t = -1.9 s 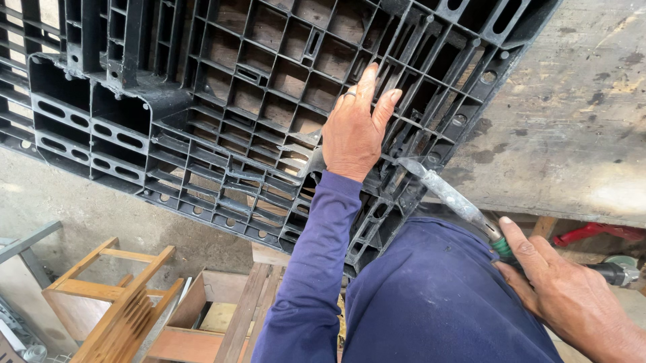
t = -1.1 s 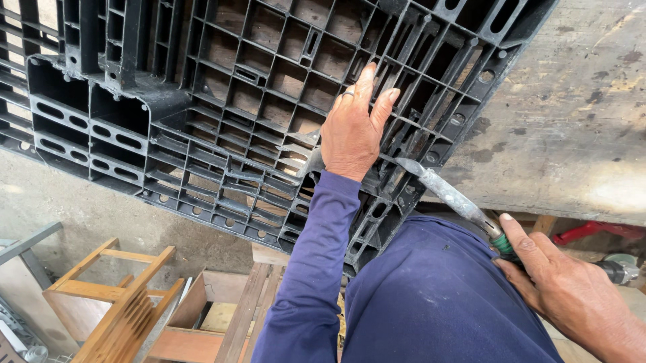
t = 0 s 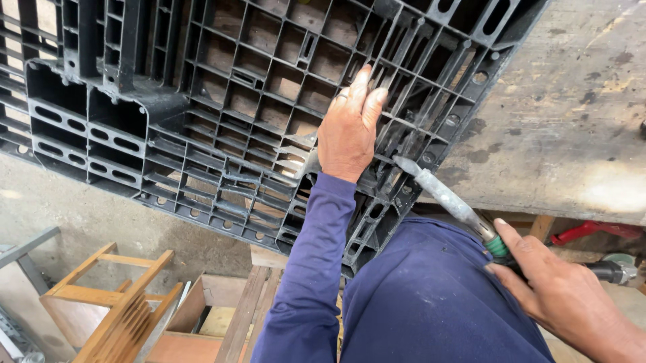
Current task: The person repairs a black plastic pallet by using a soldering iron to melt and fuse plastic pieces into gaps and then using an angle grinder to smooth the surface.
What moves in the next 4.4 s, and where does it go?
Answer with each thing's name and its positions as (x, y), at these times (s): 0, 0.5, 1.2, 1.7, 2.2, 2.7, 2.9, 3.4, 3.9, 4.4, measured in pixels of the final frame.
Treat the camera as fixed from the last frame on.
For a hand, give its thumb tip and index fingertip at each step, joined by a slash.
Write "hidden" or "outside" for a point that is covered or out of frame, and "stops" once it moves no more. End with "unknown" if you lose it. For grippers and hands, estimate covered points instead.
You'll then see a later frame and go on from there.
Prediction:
soldering iron with green and black handle: (491, 238) (482, 267) (510, 281) (504, 267) (544, 288) (545, 231) (543, 201) (544, 192) (524, 183) (530, 213)
left hand: (382, 92)/(364, 65) (376, 99)/(371, 93) (377, 100)/(364, 80) (375, 100)/(362, 83) (379, 98)/(366, 83) (380, 97)/(366, 81) (380, 95)/(364, 78) (376, 94)/(359, 75) (376, 95)/(358, 78) (373, 105)/(360, 88)
right hand: (493, 274)/(503, 220) (507, 278)/(490, 285) (549, 289)/(517, 301) (543, 267)/(507, 290) (586, 292)/(549, 286) (584, 239)/(563, 244) (560, 190)/(565, 220) (568, 179)/(582, 208) (543, 176)/(561, 197) (550, 248)/(538, 198)

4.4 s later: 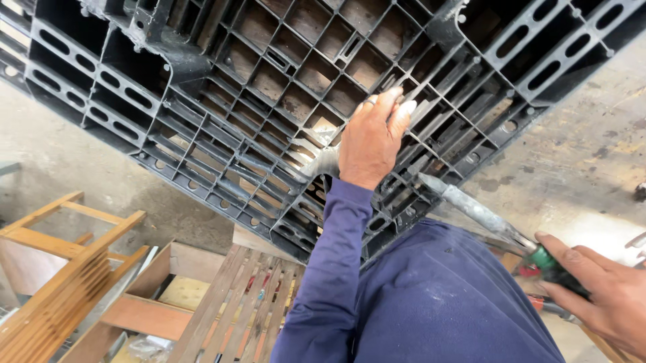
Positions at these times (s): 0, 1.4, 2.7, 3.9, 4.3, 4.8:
soldering iron with green and black handle: (529, 248) (469, 289) (478, 277) (490, 255) (492, 254) (466, 267)
left hand: (408, 108)/(399, 88) (402, 110)/(402, 91) (390, 178)/(408, 171) (401, 183)/(410, 167) (400, 181)/(412, 166) (388, 164)/(403, 149)
right hand: (541, 286)/(540, 236) (485, 313)/(481, 301) (471, 319)/(485, 281) (493, 298)/(511, 246) (489, 291)/(507, 242) (498, 289)/(453, 286)

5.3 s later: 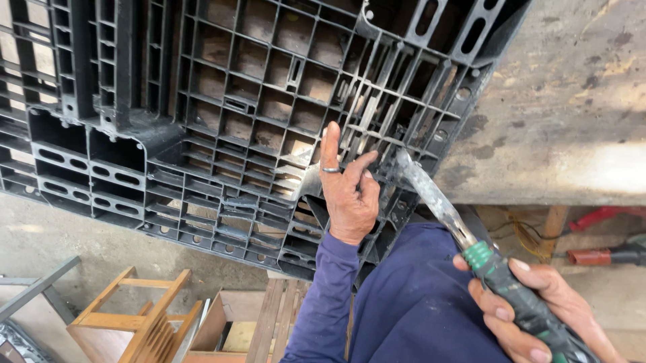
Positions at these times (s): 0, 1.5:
left hand: (366, 174)/(375, 156) (375, 181)/(385, 166)
right hand: (514, 266)/(461, 266) (506, 251)/(478, 259)

